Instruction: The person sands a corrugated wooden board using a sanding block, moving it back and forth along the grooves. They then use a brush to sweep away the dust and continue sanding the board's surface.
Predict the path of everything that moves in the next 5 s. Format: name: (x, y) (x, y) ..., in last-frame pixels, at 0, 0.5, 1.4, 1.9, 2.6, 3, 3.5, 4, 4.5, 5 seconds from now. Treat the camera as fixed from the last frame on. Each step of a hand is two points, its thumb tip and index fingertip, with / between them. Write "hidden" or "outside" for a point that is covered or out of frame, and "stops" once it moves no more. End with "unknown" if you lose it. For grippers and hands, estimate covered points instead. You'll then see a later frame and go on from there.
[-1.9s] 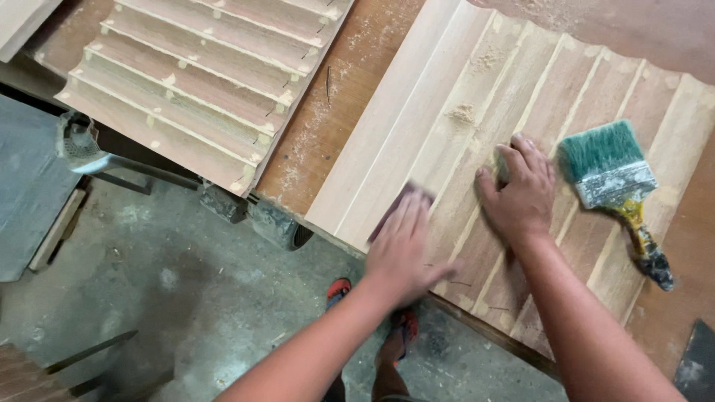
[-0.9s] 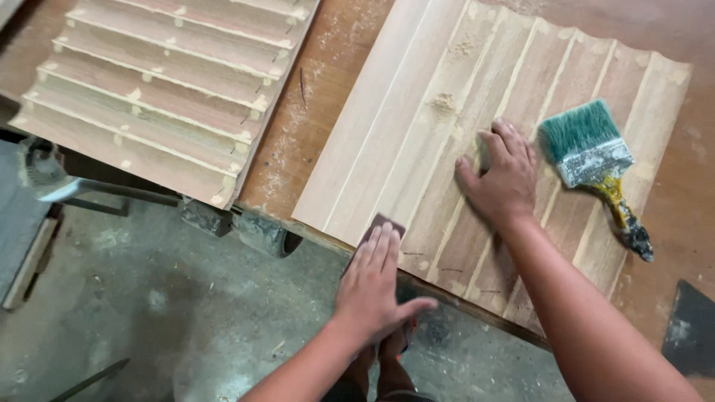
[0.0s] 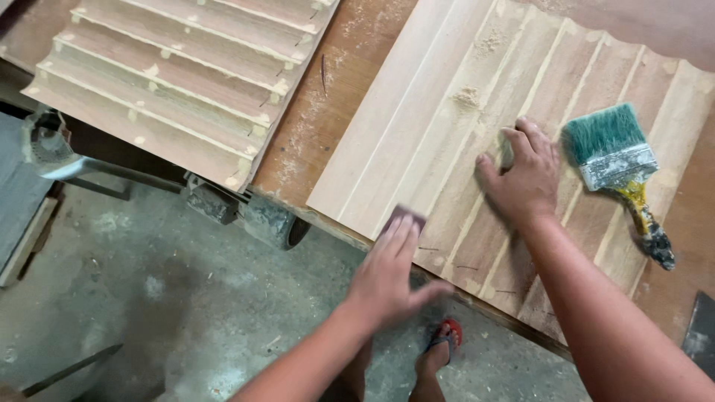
maroon sanding block: (397, 232) (421, 184) (430, 164) (445, 142) (399, 224) (419, 186) (400, 214) (395, 228) stops
left hand: (454, 288)/(419, 225) (492, 257)/(441, 180) (493, 243)/(451, 159) (513, 212)/(464, 138) (463, 313)/(414, 223) (483, 259)/(434, 179) (469, 289)/(420, 210) (454, 324)/(410, 231) stops
right hand: (483, 156)/(501, 132) (480, 162)/(503, 135) (477, 158)/(499, 131) (494, 156)/(504, 135) (500, 155)/(503, 137) stops

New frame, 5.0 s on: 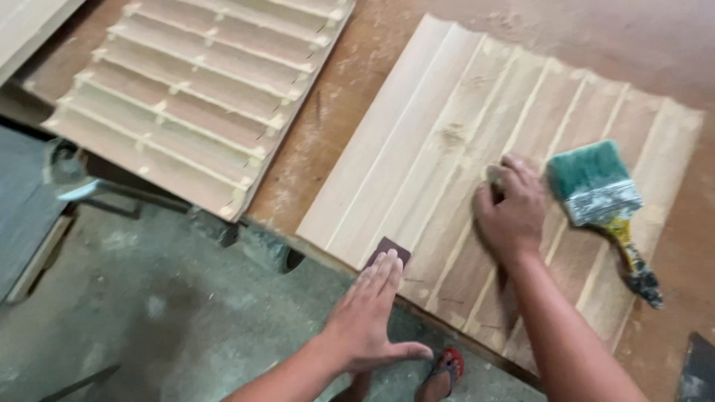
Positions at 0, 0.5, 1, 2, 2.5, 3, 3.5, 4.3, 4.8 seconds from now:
corrugated wooden board: (499, 188) (499, 188) (499, 188) (499, 188) (499, 188) (499, 188) (499, 188) (490, 177) (495, 183)
maroon sanding block: (384, 261) (374, 287) (239, 365) (257, 352) (264, 356) (273, 361) (276, 299) (277, 298) (288, 300)
green-bristled paintbrush: (604, 207) (604, 207) (603, 202) (490, 192) (511, 67) (509, 70) (418, 182) outside outside
left hand: (431, 356)/(398, 261) (357, 331)/(389, 287) (227, 382)/(238, 355) (244, 363)/(248, 343) unknown
right hand: (484, 186)/(490, 171) (487, 184)/(489, 168) (610, 244)/(631, 241) (506, 200)/(502, 173) (507, 76)/(500, 63) (515, 69)/(508, 56) (424, 188)/(415, 189) (558, 360)/(563, 376) (574, 352)/(581, 371)

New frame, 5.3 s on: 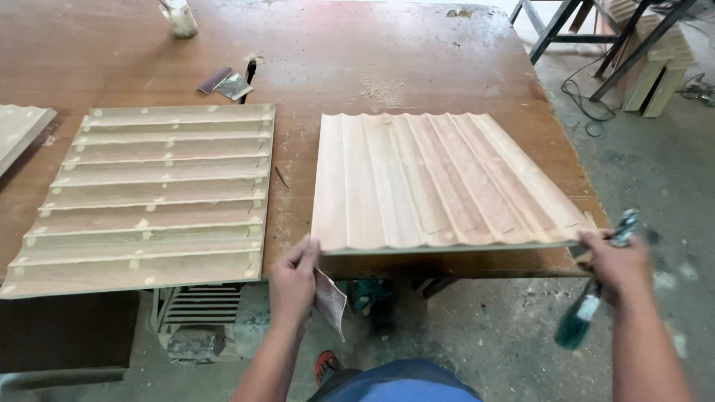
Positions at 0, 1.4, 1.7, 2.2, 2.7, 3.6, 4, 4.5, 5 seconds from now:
corrugated wooden board: (427, 173) (441, 192) (451, 186) (438, 182) (450, 173) (440, 186) (440, 181) (440, 181) (434, 183)
maroon sanding block: (328, 299) (344, 341) (345, 323) (341, 318) (369, 303) (389, 338) (390, 344) (441, 299) (466, 302)
green-bristled paintbrush: (589, 299) (608, 333) (634, 315) (641, 318) (638, 294) (601, 296) (552, 194) (531, 191) (531, 191)
left hand: (317, 242)/(315, 237) (337, 273)/(329, 252) (345, 254)/(335, 230) (334, 251)/(310, 232) (351, 221)/(331, 207) (381, 283)/(350, 265) (379, 284)/(344, 261) (436, 264)/(432, 257) (416, 316)/(424, 281)
right hand: (581, 233)/(596, 236) (604, 260)/(610, 262) (635, 237)/(635, 239) (608, 250)/(616, 249) (624, 245)/(627, 240) (563, 249)/(570, 251) (510, 182)/(518, 182) (427, 309)/(418, 292) (450, 306)/(454, 280)

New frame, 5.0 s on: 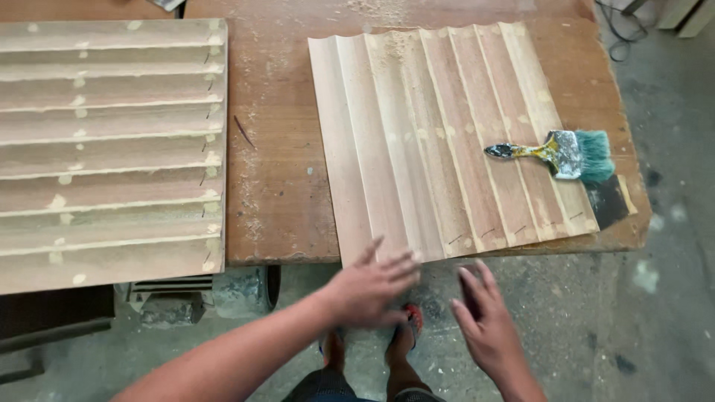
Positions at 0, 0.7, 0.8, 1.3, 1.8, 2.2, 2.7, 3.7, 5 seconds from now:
maroon sanding block: (471, 297) (427, 268) (424, 257) (426, 268) (424, 258) (429, 274) (426, 257) (430, 268) (431, 267)
left hand: (414, 322)/(424, 274) (402, 177)/(374, 144) stops
right hand: (453, 302)/(459, 268) (417, 288)/(418, 257) (414, 273)/(416, 243) (418, 290)/(419, 255) (407, 288)/(416, 242) (422, 311)/(422, 260) (416, 293)/(418, 240) (423, 305)/(421, 255) (422, 299)/(426, 250)

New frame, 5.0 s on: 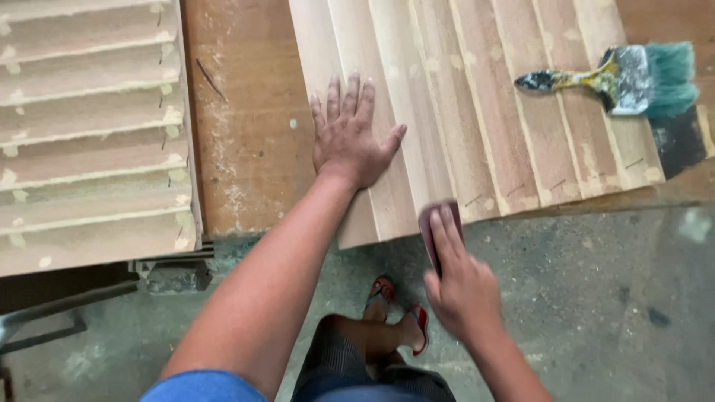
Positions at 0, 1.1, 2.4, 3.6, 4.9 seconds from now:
right hand: (431, 270)/(436, 213) (421, 269)/(430, 204) (442, 283)/(427, 222) (429, 268)/(436, 209) (449, 272)/(442, 206)

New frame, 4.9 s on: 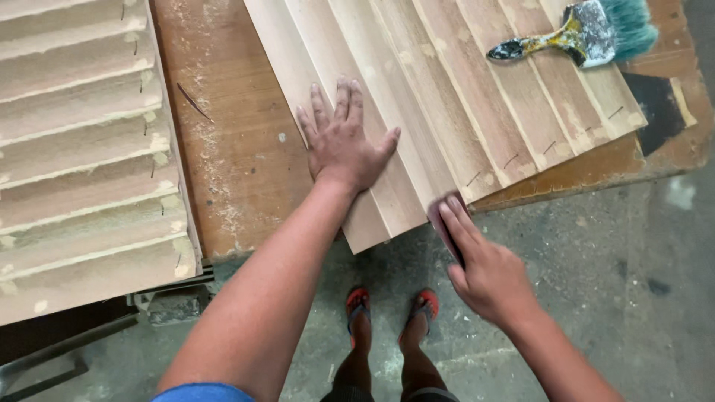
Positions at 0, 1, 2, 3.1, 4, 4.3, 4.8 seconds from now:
maroon sanding block: (449, 226) (455, 226) (494, 277) (456, 329) (433, 182) (463, 219) (448, 207)
left hand: (399, 126)/(354, 80) (399, 134)/(357, 84) (400, 126)/(355, 79) (448, 341)/(442, 328) (446, 218)/(441, 187) (472, 255)/(467, 199) (462, 250)/(453, 189)
right hand: (455, 269)/(441, 204) (456, 270)/(444, 207) (500, 316)/(481, 256) unknown

